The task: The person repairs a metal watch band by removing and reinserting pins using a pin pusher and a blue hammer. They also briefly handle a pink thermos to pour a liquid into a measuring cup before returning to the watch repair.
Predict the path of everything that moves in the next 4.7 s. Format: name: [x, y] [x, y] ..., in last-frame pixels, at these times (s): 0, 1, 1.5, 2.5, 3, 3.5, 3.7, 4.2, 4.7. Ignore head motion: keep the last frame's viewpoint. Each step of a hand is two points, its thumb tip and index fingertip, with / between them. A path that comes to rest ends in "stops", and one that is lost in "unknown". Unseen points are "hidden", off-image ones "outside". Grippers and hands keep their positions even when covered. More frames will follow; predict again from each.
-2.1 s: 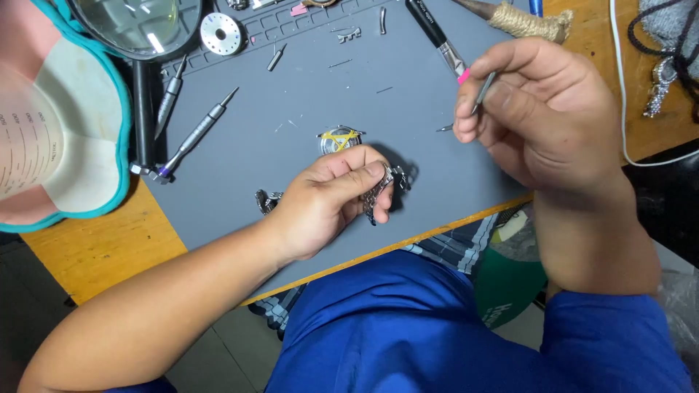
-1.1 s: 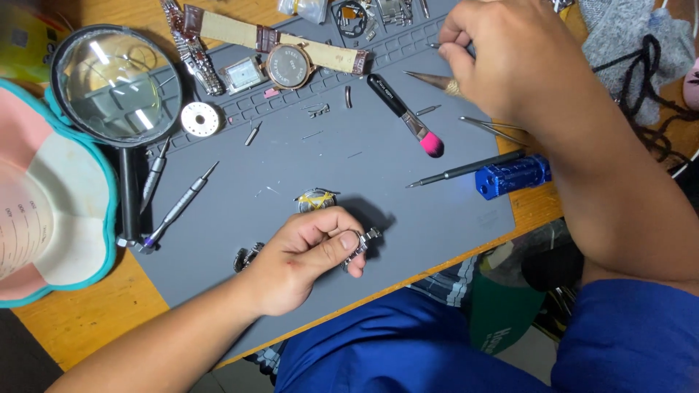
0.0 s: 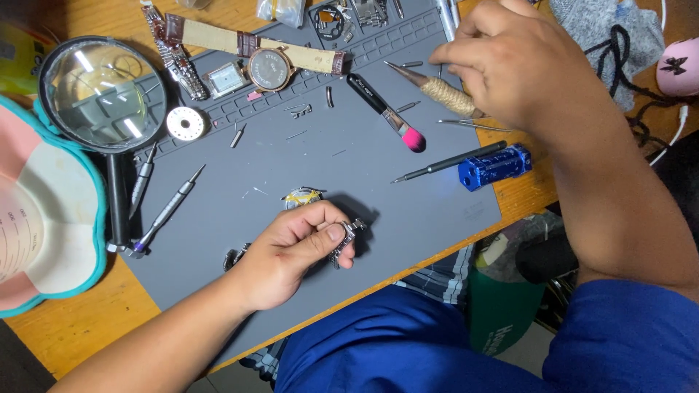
metal watch band with clasp: [346, 236] [344, 248] [343, 246] [346, 243] [349, 249] [349, 251] [354, 241] [337, 224] [325, 222]
small gray pin pusher bit: hidden [362, 241] [361, 239] [361, 246] [366, 251] [379, 214] [382, 207] hidden hidden
left hand: [340, 230]/[345, 246] [334, 235]/[349, 239] [332, 234]/[347, 238] [344, 254]/[352, 256] [350, 260]/[352, 258] [346, 262]/[336, 267] [339, 251]/[328, 266] [323, 241]/[321, 267] [318, 240]/[313, 263]
right hand: [459, 58]/[438, 53] [371, 244]/[372, 242] [371, 242]/[374, 242] [371, 244]/[371, 244] [371, 247]/[373, 246] [383, 227]/[384, 223] [364, 255]/[365, 251] [354, 247]/[355, 250] [349, 242]/[354, 240]

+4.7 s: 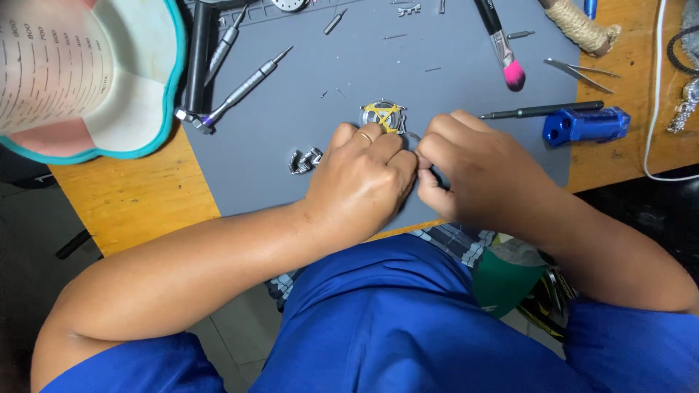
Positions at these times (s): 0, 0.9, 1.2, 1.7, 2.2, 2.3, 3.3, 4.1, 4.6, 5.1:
metal watch band with clasp: [413, 140] [410, 111] [420, 121] [412, 111] [404, 105] [403, 106] [414, 109] [411, 106] [414, 109] [410, 114]
left hand: [402, 157]/[391, 180] [403, 131]/[392, 155] [399, 126]/[387, 153] [397, 122]/[385, 151] [384, 129]/[382, 155] [381, 131]/[381, 157] [387, 137]/[380, 155] [389, 140]/[383, 159] [390, 138]/[393, 151] [391, 138]/[390, 154]
right hand: [429, 169]/[439, 166] [429, 144]/[447, 143] [436, 139]/[443, 130] [423, 138]/[438, 136] [407, 142]/[438, 144] [405, 140]/[437, 143] [421, 142]/[391, 131] [424, 142]/[403, 142] [431, 138]/[415, 134] [423, 138]/[406, 130]

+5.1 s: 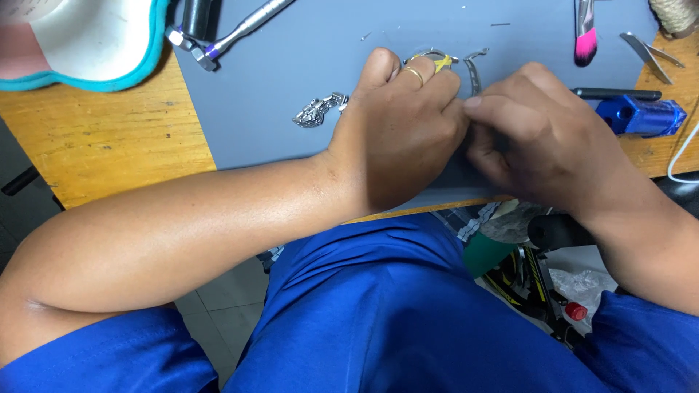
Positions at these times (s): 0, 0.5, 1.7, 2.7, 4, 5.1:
metal watch band with clasp: [474, 81] [483, 82] [505, 93] [518, 91] [480, 119] [537, 54]
left hand: [442, 108]/[436, 128] [444, 99]/[443, 134] [475, 102]/[448, 133] [441, 110]/[438, 139] [442, 117]/[441, 143] [523, 49]/[521, 62]
right hand: [479, 113]/[473, 102] [486, 118]/[484, 103] [491, 128]/[505, 121] [473, 124]/[507, 166] [491, 132]/[508, 127] [578, 91]/[657, 117]

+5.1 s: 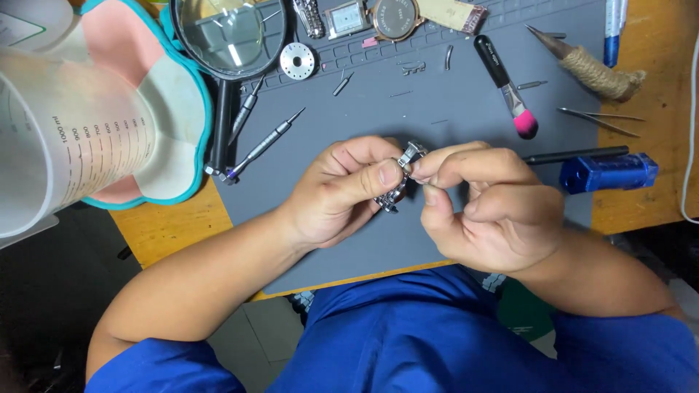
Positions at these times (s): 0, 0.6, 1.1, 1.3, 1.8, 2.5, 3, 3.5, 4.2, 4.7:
metal watch band with clasp: [400, 175] [397, 177] [405, 171] [407, 178] [413, 182] [413, 185] [414, 192] [411, 184] [434, 211] [436, 207]
blue hexagonal metal block: [608, 172] [608, 172] [608, 172] [608, 172] [608, 172] [608, 172] [608, 172] [608, 172] [608, 172] [593, 171]
left hand: [393, 171]/[399, 176] [392, 170]/[401, 173] [401, 186]/[402, 175] [403, 191]/[404, 177] [409, 196]/[410, 182] [409, 199]/[410, 185] [410, 208]/[412, 197] [403, 196]/[408, 196] [424, 220]/[418, 209] [404, 197]/[395, 217]
right hand: [432, 195]/[482, 212] [432, 188]/[478, 205] [427, 194]/[474, 204] [432, 196]/[487, 196] [436, 196]/[488, 209] [436, 200]/[477, 198] [430, 201]/[456, 170] [465, 188]/[471, 146] [461, 209]/[460, 210] [558, 205]/[593, 149]

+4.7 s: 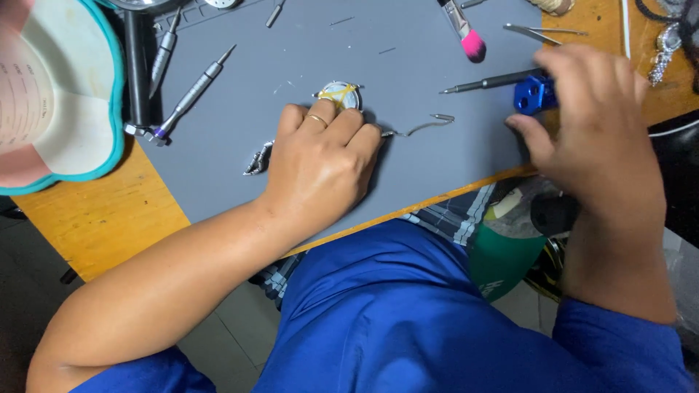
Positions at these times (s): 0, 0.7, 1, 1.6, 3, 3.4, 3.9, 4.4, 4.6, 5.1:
metal watch band with clasp: [393, 133] [381, 141] [373, 141] [375, 141] [371, 138] [377, 136] stops
blue hexagonal metal block: [541, 94] [442, 147] [409, 144] [421, 138] [403, 141] [429, 149] [427, 152] [427, 148] [417, 146] [438, 128]
left hand: [358, 129]/[352, 152] [345, 135]/[344, 156] [341, 136]/[342, 155] [343, 134]/[343, 152] [336, 131]/[342, 153] [336, 131]/[342, 149] [332, 134]/[340, 150] [343, 129]/[341, 150] [340, 131]/[339, 151] [335, 131]/[341, 149]
right hand: [513, 125]/[539, 56] [443, 167]/[453, 115] [414, 170]/[419, 114] [424, 163]/[432, 115] [408, 164]/[411, 123] [431, 176]/[442, 128] [429, 175]/[442, 132] [433, 168]/[440, 127] [423, 167]/[421, 128] [444, 154]/[451, 108]

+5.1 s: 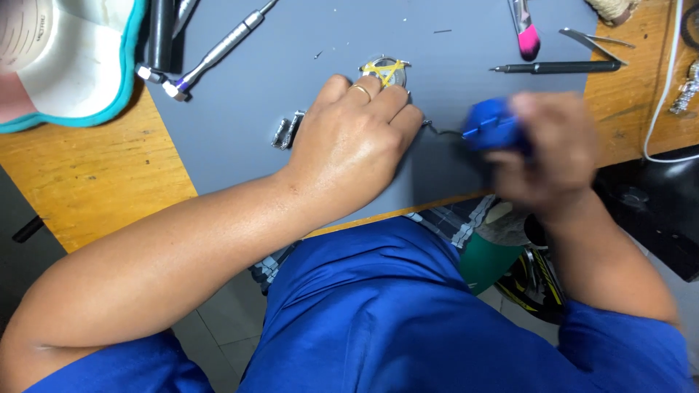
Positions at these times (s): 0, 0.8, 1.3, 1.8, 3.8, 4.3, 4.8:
metal watch band with clasp: [433, 128] [455, 146] [441, 156] [432, 116] [345, 36] [325, 40] [325, 40]
blue hexagonal metal block: [497, 126] [583, 102] [574, 98] [566, 93] [579, 89] stops
left hand: [386, 113]/[390, 134] [466, 151]/[458, 158] [467, 137]/[460, 161] [457, 112]/[457, 116] [374, 51]/[372, 41] outside/[564, 274] [407, 390]/[370, 328]
right hand: [497, 154]/[518, 106] [570, 126]/[610, 72] [566, 116]/[592, 67] [563, 108]/[588, 68] unknown

